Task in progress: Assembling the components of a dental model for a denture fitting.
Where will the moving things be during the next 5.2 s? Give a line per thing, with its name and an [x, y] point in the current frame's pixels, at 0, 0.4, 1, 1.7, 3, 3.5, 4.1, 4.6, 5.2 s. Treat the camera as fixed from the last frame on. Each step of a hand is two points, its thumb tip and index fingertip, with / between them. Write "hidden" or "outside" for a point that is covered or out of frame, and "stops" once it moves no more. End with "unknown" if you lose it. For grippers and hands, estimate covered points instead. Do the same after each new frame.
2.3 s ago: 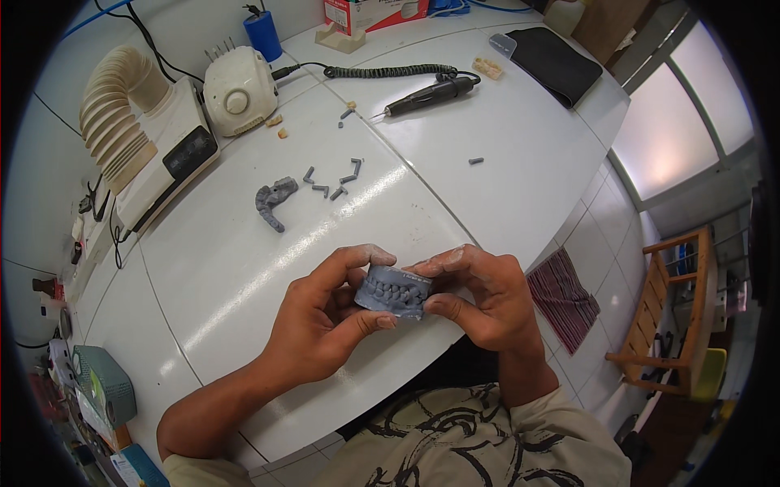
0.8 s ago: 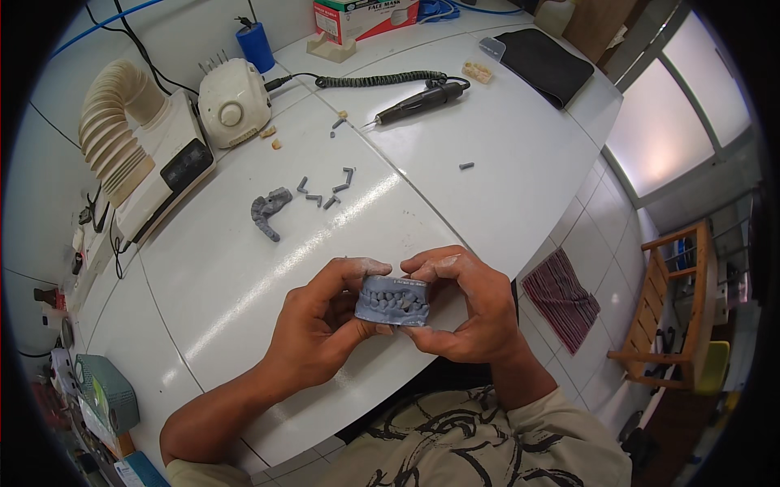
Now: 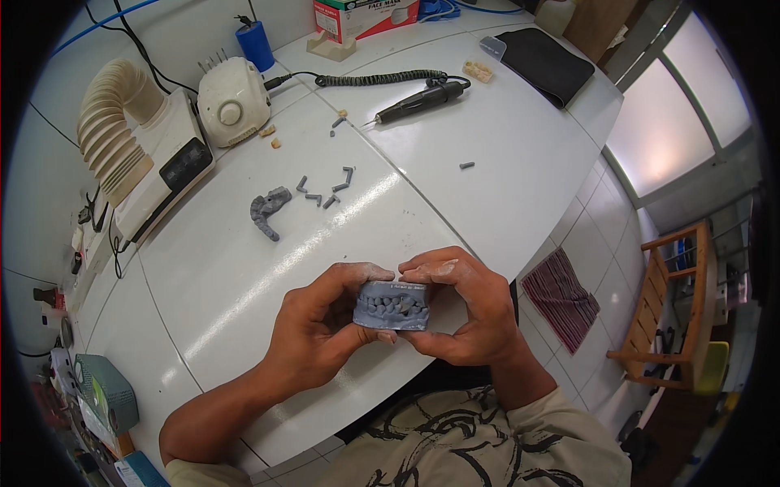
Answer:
grey upper dental model: [394, 293] [399, 291] [396, 291] [395, 293] [399, 289] [400, 292] [413, 299] [402, 304] [401, 302]
grey lower dental model: [390, 317] [395, 316] [392, 314] [393, 317] [395, 314] [396, 318] [408, 323] [392, 326] [393, 323]
left hand: [388, 335]/[387, 278] [387, 328]/[385, 267] [388, 330]/[384, 274] [389, 331]/[387, 275] [395, 337]/[386, 262] [393, 337]/[393, 273] [400, 340]/[401, 277] [385, 330]/[393, 281] [382, 324]/[387, 281]

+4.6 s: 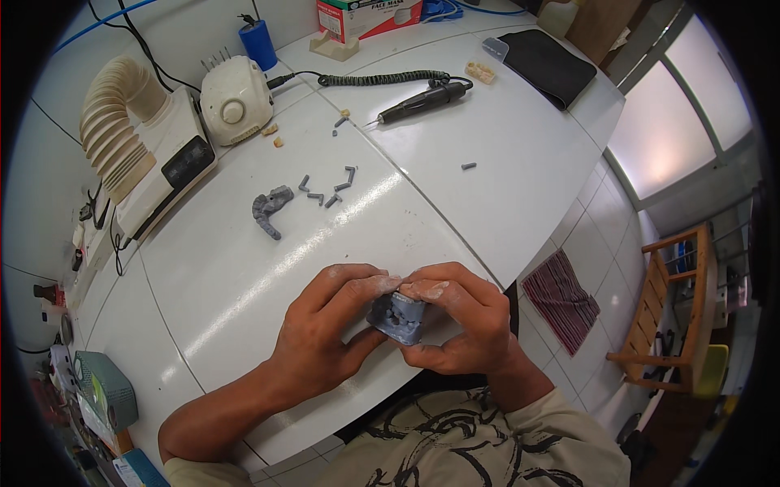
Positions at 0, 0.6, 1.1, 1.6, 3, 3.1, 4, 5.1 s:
grey upper dental model: [403, 304] [402, 302] [401, 300] [402, 285] [446, 175] [394, 206] hidden hidden
grey lower dental model: [394, 326] [394, 323] [394, 321] [407, 310] [274, 222] [270, 220] hidden [313, 261]
short grey peg: [468, 166] [468, 166] [468, 166] [468, 166] [432, 178] [384, 210] [294, 243] [294, 243]
left hand: [386, 330]/[395, 281] [383, 324]/[389, 281] [383, 324]/[388, 279] [388, 330]/[388, 272] [289, 225]/[279, 201] [281, 220]/[270, 201] [267, 216]/[276, 192] [379, 307]/[385, 299]
right hand: [404, 337]/[408, 290] [408, 328]/[404, 284] [401, 329]/[404, 280] [408, 324]/[411, 254] [444, 174]/[441, 174] [397, 206]/[391, 200] [307, 270]/[296, 233] [365, 153]/[344, 150]

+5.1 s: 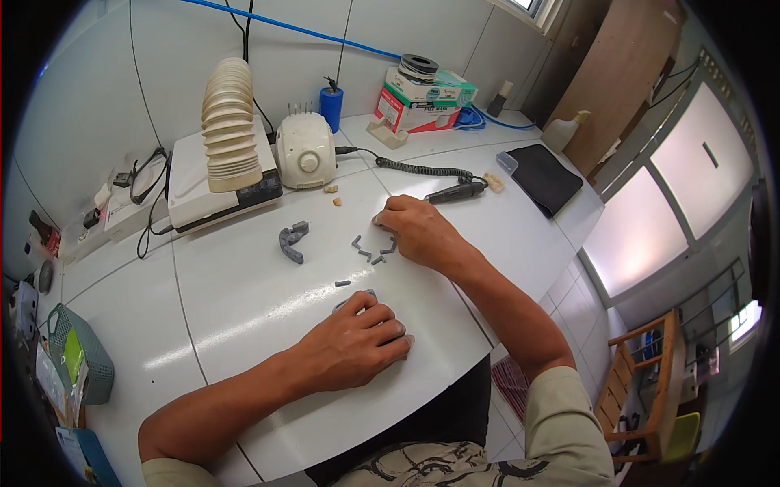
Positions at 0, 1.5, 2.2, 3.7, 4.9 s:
grey lower dental model: [353, 302] [369, 303] hidden [356, 324] [356, 324]
bunch of bent grey support rods: [374, 251] [432, 254] [436, 253] [548, 245] hidden
left hand: [394, 351]/[400, 346] [392, 331]/[391, 295] [403, 356]/[423, 319] [383, 437]/[412, 407] [397, 411]/[397, 380]
right hand: [397, 229]/[380, 222] [438, 259]/[432, 256] [427, 260]/[426, 246] [545, 251]/[540, 248] [550, 276]/[550, 273]

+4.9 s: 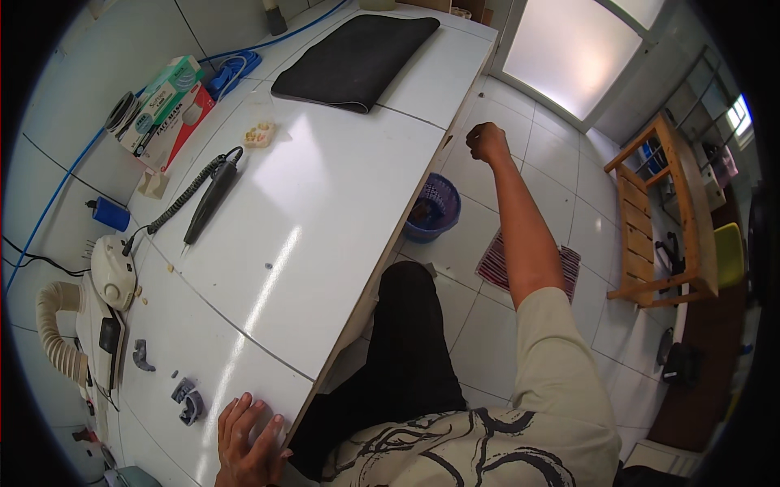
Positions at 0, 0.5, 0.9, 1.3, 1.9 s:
left hand: [288, 446]/[274, 420] [265, 450]/[251, 421] [244, 451]/[230, 443] [252, 424]/[226, 417] [280, 453]/[248, 441]
right hand: [473, 147]/[471, 143] [486, 245]/[485, 245] [472, 364]/[470, 360] [467, 350]/[473, 351] [473, 346]/[474, 349]

